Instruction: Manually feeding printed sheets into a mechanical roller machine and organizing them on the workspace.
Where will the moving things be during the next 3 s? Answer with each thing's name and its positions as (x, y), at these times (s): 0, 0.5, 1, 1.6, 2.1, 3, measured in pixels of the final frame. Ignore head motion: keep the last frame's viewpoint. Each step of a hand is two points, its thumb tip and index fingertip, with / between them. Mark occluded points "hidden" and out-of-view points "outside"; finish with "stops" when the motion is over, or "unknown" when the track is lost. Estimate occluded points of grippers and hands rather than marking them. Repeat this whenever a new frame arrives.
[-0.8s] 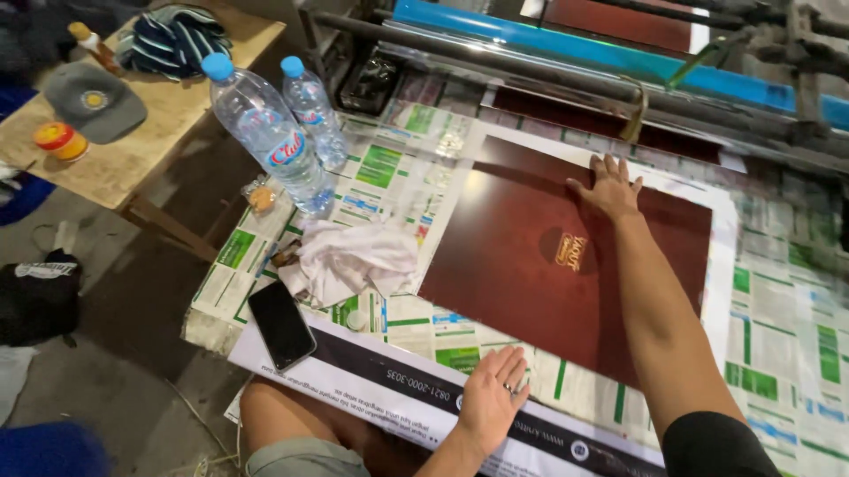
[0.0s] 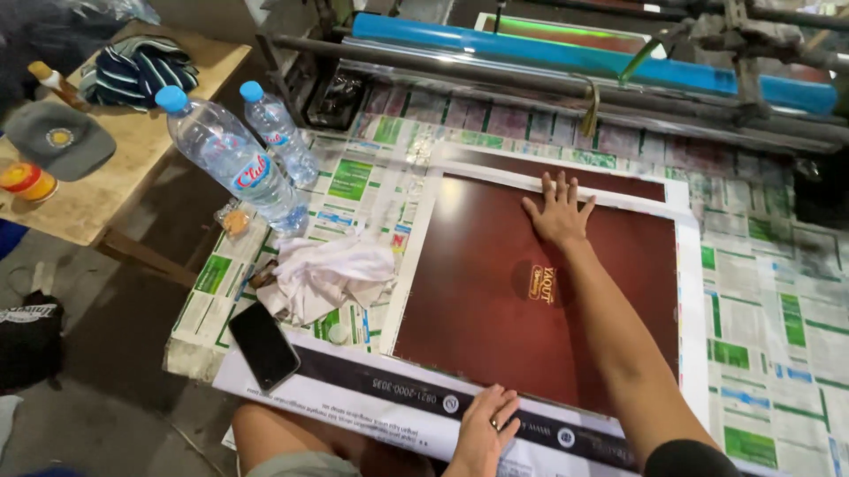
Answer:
dark red printed sheet with gold logo: (541, 284) (538, 345) (560, 301) (587, 185) (587, 185) hidden
dark red printed sheet with gold logo: hidden hidden (516, 364) (538, 308) (543, 299) (555, 262)
left hand: (490, 387)/(504, 388) (486, 377)/(492, 386) (494, 396)/(494, 360) stops
right hand: (522, 200)/(546, 170) (521, 407)/(528, 342) (525, 361)/(538, 323) (525, 260)/(549, 226) (494, 364)/(507, 311) (520, 353)/(542, 316)

